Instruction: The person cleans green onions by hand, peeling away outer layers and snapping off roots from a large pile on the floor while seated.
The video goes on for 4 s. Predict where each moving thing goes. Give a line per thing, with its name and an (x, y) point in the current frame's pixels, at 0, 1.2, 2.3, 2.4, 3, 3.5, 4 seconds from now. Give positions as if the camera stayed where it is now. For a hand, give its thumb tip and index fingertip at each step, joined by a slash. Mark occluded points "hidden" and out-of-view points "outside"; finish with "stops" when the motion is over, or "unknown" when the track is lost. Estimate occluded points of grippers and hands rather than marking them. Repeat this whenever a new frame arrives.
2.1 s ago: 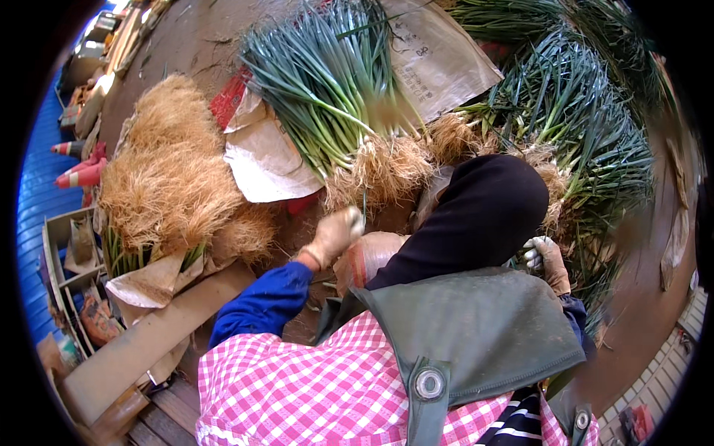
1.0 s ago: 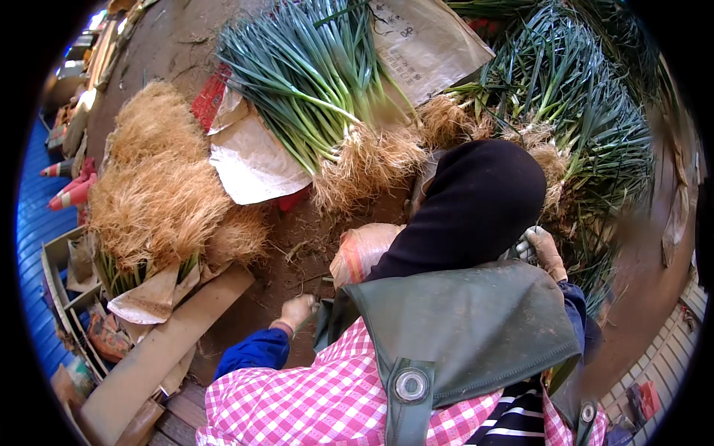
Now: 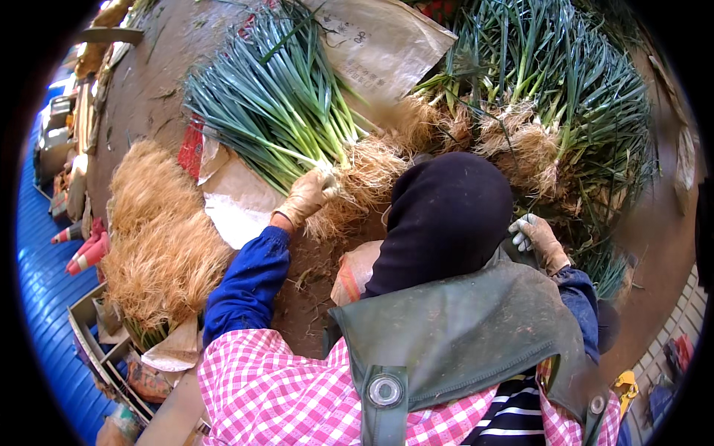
left hand: (336, 194)/(332, 190) (351, 193)/(347, 189) (330, 166)/(334, 166) (314, 155)/(318, 160) (353, 177)/(349, 173) (352, 180)/(354, 185) (331, 138)/(332, 142)

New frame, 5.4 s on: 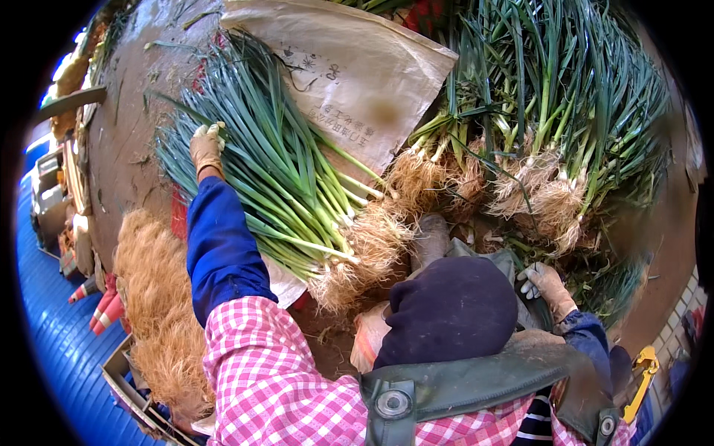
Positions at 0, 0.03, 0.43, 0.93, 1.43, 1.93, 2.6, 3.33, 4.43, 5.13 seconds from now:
bunch of green onions: hidden hidden hidden hidden (573, 163) (580, 243) (547, 260) (550, 229) (488, 212) (484, 213)
loose green onion leaf: (184, 109) (179, 107) (183, 124) (171, 113) (486, 160) hidden hidden hidden hidden hidden
left hand: (214, 124)/(219, 124) (212, 124)/(218, 124) (211, 121)/(219, 120) (190, 129)/(193, 129) (468, 170)/(466, 136) (564, 255)/(559, 258) (535, 240)/(535, 237) (540, 242)/(545, 250) (506, 220)/(521, 216) (498, 221)/(510, 218)
right hand: (529, 271)/(525, 278) (529, 270)/(524, 278) (525, 270)/(521, 278) (526, 267)/(522, 274) (573, 200)/(573, 200) (552, 291)/(548, 273) (529, 337)/(521, 314) (581, 235)/(566, 240) (554, 259)/(544, 277) (513, 137)/(503, 122)

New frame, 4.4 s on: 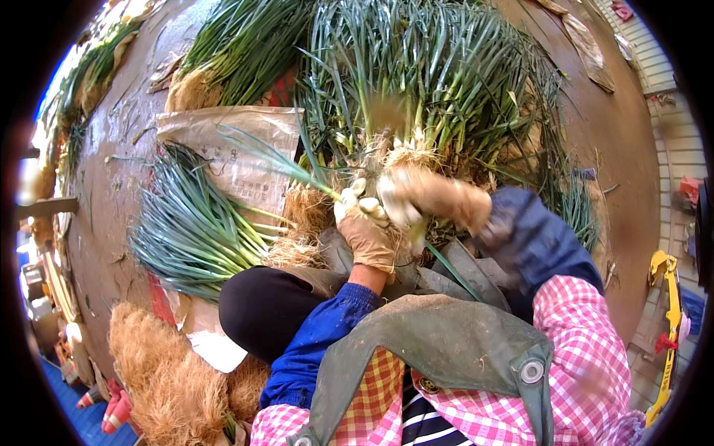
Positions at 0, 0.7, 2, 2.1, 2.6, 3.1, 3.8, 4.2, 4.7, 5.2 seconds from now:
bunch of green onions: (329, 192) (333, 196) (398, 165) (395, 162) hidden hidden (403, 155) (400, 157) (398, 163) (399, 173)
left hand: (346, 191)/(360, 184) (346, 197)/(360, 192) (411, 161)/(425, 155) (408, 152)/(420, 145) (489, 195)/(493, 154) (571, 135)/(579, 99) (412, 172)/(412, 173) (403, 177)/(403, 175) (408, 178)/(408, 186) (400, 190)/(411, 187)
right hand: (379, 191)/(391, 212) (350, 140)/(343, 135) (569, 262)/(564, 250) (583, 262)/(585, 252) (567, 226)/(565, 212) (557, 174)/(539, 161) (432, 148)/(421, 150) (435, 141)/(429, 145) (429, 161)/(429, 162) (427, 151)/(422, 155)

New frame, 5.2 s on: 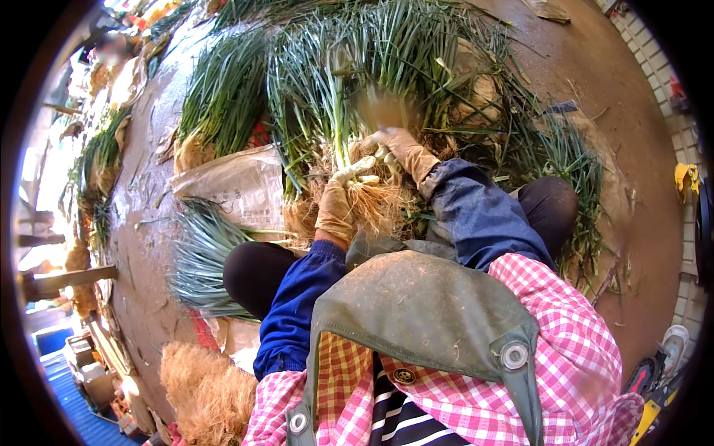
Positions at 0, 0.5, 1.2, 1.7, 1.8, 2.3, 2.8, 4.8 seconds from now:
bunch of green onions: (341, 158) (335, 162) (363, 171) (340, 156) (340, 152) (351, 160) (353, 173) (359, 161)
left hand: (346, 171)/(357, 166) (348, 171)/(356, 162) (378, 184)/(378, 184) (354, 168)/(367, 163) (350, 169)/(363, 163) (365, 170)/(381, 165) (360, 187)/(375, 184) (371, 174)/(382, 172)
right hand: (369, 135)/(369, 140) (370, 130)/(360, 138) (364, 146)/(373, 138) (384, 168)/(384, 174) (397, 175)/(398, 182) (559, 152)/(559, 139) (354, 157)/(354, 168) (375, 164)/(372, 171)

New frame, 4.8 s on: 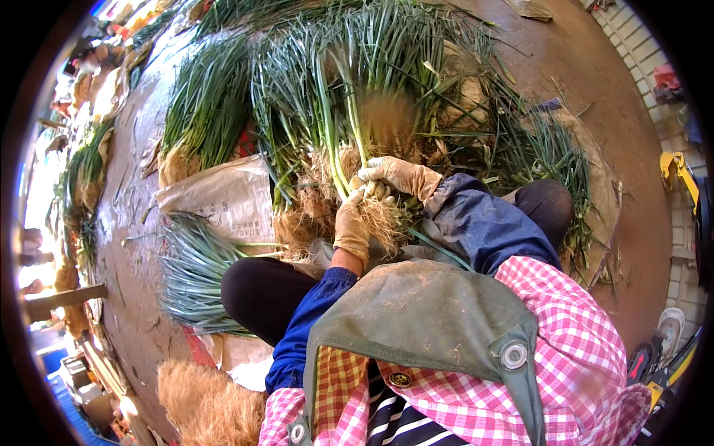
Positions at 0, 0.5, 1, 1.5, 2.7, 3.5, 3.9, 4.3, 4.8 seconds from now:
bunch of green onions: (346, 173) (363, 166) (342, 175) (345, 180) (321, 180) (345, 181) (356, 177) (350, 174) (340, 176)
left hand: (359, 185)/(370, 183) (381, 186)/(390, 182) (358, 186)/(364, 181) (352, 189)/(366, 187) (341, 184)/(347, 181) (367, 189)/(367, 184) (376, 191)/(372, 178) (366, 189)/(374, 185) (354, 181)/(367, 177)
right hand: (363, 175)/(360, 182) (363, 138)/(366, 141) (364, 187)/(365, 197) (359, 227)/(358, 226) (368, 162)/(367, 171) (356, 182)/(362, 190) (367, 189)/(373, 190) (375, 217)/(384, 210) (435, 225)/(438, 215)

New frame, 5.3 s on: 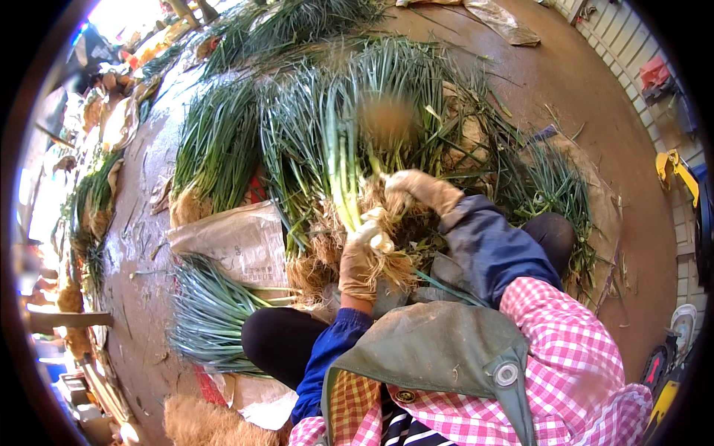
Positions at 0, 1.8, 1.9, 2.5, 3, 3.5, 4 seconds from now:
bunch of green onions: (350, 212) (370, 211) (371, 208) (372, 220) (354, 208) (225, 135) (365, 221)
peeled green onion leaves: hidden hidden hidden (402, 182) (465, 165) hidden hidden
left hand: (366, 226)/(373, 219) (384, 229)/(394, 225) (382, 227)/(394, 224) (385, 228)/(390, 225) (364, 232)/(371, 229) (324, 245)/(328, 238) (381, 239)/(387, 234)
right hand: (390, 185)/(387, 189) (377, 193)/(364, 200) (376, 193)/(364, 199) (394, 203)/(389, 207) (511, 187)/(506, 193) (417, 173)/(423, 180) (384, 174)/(386, 176)

